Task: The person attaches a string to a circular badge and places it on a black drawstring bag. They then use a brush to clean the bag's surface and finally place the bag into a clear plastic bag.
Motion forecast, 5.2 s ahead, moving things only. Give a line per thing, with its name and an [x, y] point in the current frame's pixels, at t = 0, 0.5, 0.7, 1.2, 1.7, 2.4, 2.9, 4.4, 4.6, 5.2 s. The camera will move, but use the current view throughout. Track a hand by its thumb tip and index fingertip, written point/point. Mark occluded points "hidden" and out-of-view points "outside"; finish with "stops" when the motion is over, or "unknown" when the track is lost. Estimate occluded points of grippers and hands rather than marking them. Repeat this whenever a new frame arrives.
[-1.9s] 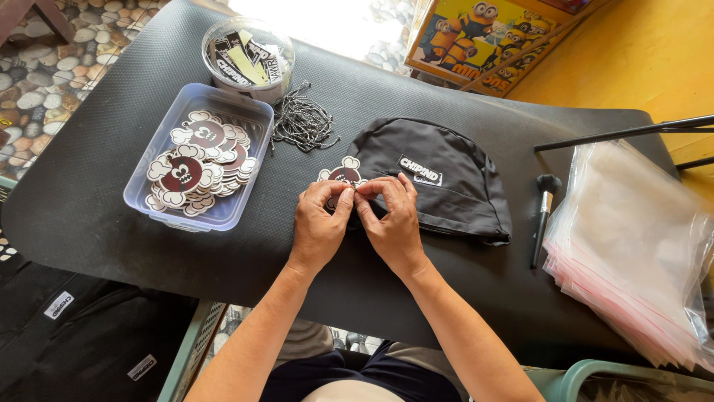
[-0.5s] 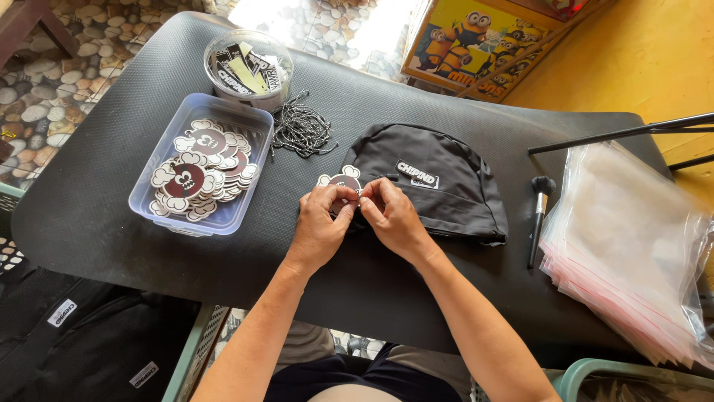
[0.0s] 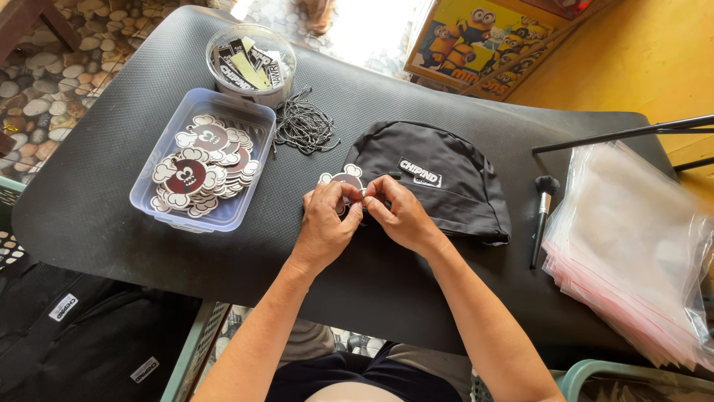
round maroon skull badge with string: [345, 185] [344, 186] [343, 185] [344, 183] [343, 185] [344, 185] [348, 184] [344, 187] [347, 188] [377, 191]
left hand: [361, 205]/[360, 201] [364, 205]/[361, 201] [364, 204]/[361, 200] [369, 201]/[364, 199] [369, 201]/[364, 199] [371, 201]/[368, 198] [372, 203]/[368, 201] [366, 200]/[362, 195] [371, 205]/[368, 200] [375, 214]/[362, 186]
right hand: [364, 201]/[369, 198] [368, 201]/[372, 197] [368, 200]/[371, 197] [370, 200]/[372, 197] [371, 198]/[374, 197] [371, 199]/[374, 197] [371, 195]/[372, 194] [369, 199]/[365, 186] [366, 201]/[366, 191] [460, 214]/[475, 200]

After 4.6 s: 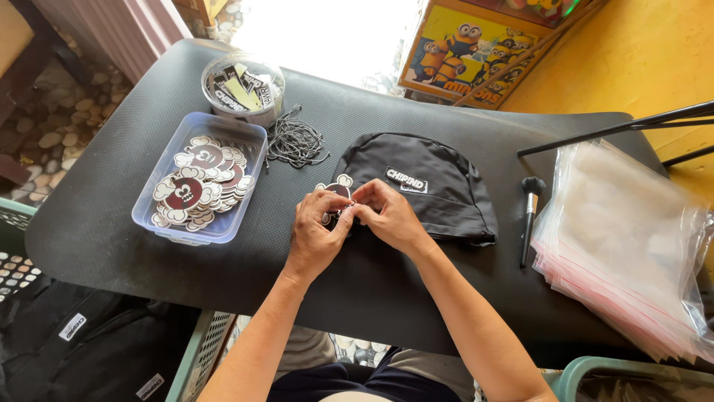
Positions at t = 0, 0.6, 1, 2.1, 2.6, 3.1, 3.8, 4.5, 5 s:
round maroon skull badge with string: [336, 195] [366, 198] [365, 207] stops
black fabric bag with white logo: [415, 188] [411, 186] [416, 199] [421, 206] stops
black makeup brush: [529, 220] [529, 220] [529, 220] [534, 216] [533, 194] [483, 204] [419, 170] [521, 226] [500, 228]
left hand: [356, 210]/[353, 205] [362, 219]/[349, 193] [371, 221]/[353, 199] [364, 166]/[348, 148] [363, 162]/[353, 164] stops
right hand: [354, 207]/[354, 198] [444, 215]/[458, 201] [460, 236]/[476, 231] [529, 231]/[537, 225] [546, 220]/[541, 208] [496, 215]/[492, 209] [440, 177]/[432, 170] [532, 214]/[532, 226] [504, 210]/[504, 228]

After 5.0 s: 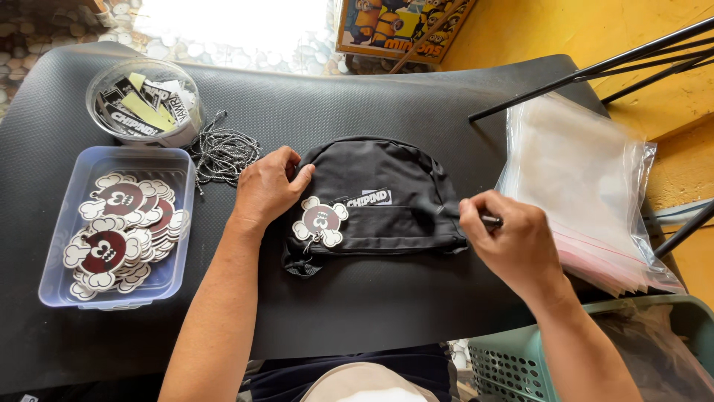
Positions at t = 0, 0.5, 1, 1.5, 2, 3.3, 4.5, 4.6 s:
black makeup brush: [463, 217] [375, 192] [393, 147] [466, 170] [449, 224] [520, 183] [470, 173] [472, 178]
left hand: [313, 168]/[298, 166] [308, 169]/[298, 168] [304, 159]/[298, 169] [310, 165]/[299, 167] [316, 184]/[300, 165] [399, 261]/[388, 200] [397, 263]/[395, 208] [394, 268]/[396, 210]
right hand: [465, 203]/[467, 221] [397, 184]/[390, 195] [408, 140]/[402, 153] [484, 158]/[486, 173] [444, 213]/[448, 227] [535, 175]/[533, 192] [460, 205]/[459, 189] [462, 213]/[461, 198]

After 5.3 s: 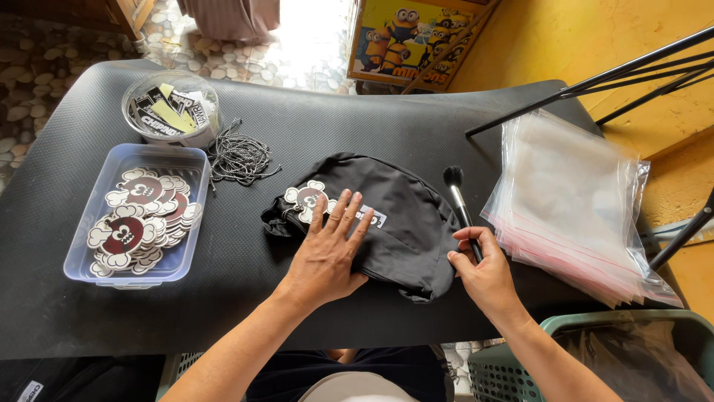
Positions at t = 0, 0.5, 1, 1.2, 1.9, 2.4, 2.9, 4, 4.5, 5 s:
round maroon skull badge with string: [310, 201] [313, 199] [338, 214] hidden hidden hidden hidden hidden hidden hidden
black fabric bag with white logo: [374, 223] [374, 224] [397, 222] [439, 197] [369, 211] stops
black makeup brush: [463, 213] [466, 208] [509, 149] [549, 74] [417, 209] [378, 150] [404, 185] [401, 231] [398, 139] [439, 159]
left hand: [363, 281]/[370, 212] [353, 274]/[360, 213] [359, 251]/[380, 217] [395, 231]/[391, 233] [345, 194]/[346, 203] [336, 194]/[349, 207] [333, 189]/[351, 202] [335, 192]/[352, 203] [339, 189]/[352, 203] [360, 201]/[358, 204]
right hand: [452, 254]/[455, 238] [455, 249]/[461, 236] [479, 199]/[503, 186] [513, 125]/[537, 112] [443, 202]/[434, 199] [397, 136]/[391, 138] [418, 135]/[411, 155] [403, 217]/[400, 234] [396, 140]/[396, 136] [453, 164]/[447, 157]

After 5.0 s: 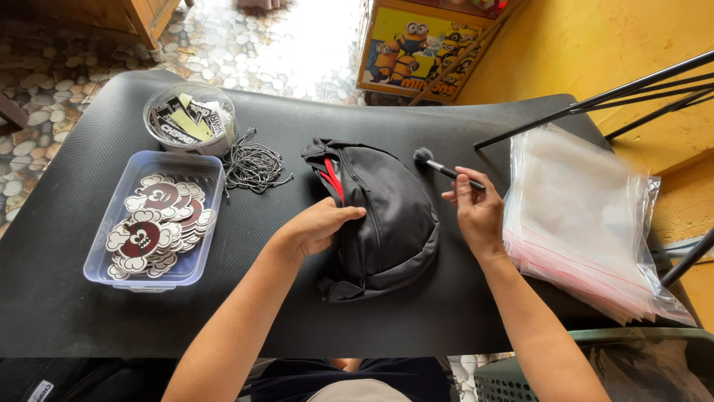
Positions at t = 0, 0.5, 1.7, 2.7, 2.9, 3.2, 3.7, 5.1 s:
black fabric bag with white logo: [375, 219] [462, 112] [394, 240] stops
black makeup brush: [448, 172] [527, 158] [411, 174] [488, 211] [477, 186] [417, 166] [396, 183] [486, 211]
left hand: [369, 211]/[367, 214] [410, 160]/[428, 149] [338, 208]/[354, 198] [352, 215]/[348, 195] [350, 213]/[347, 193] [345, 208]/[338, 186] [335, 197]/[333, 181] [345, 211]/[345, 199]
right hand: [463, 177]/[457, 170] [561, 167]/[547, 161] [431, 168]/[423, 171] [505, 214]/[496, 216] [485, 194]/[479, 190] [433, 179]/[426, 164] [405, 185]/[400, 182] [450, 259]/[450, 243]

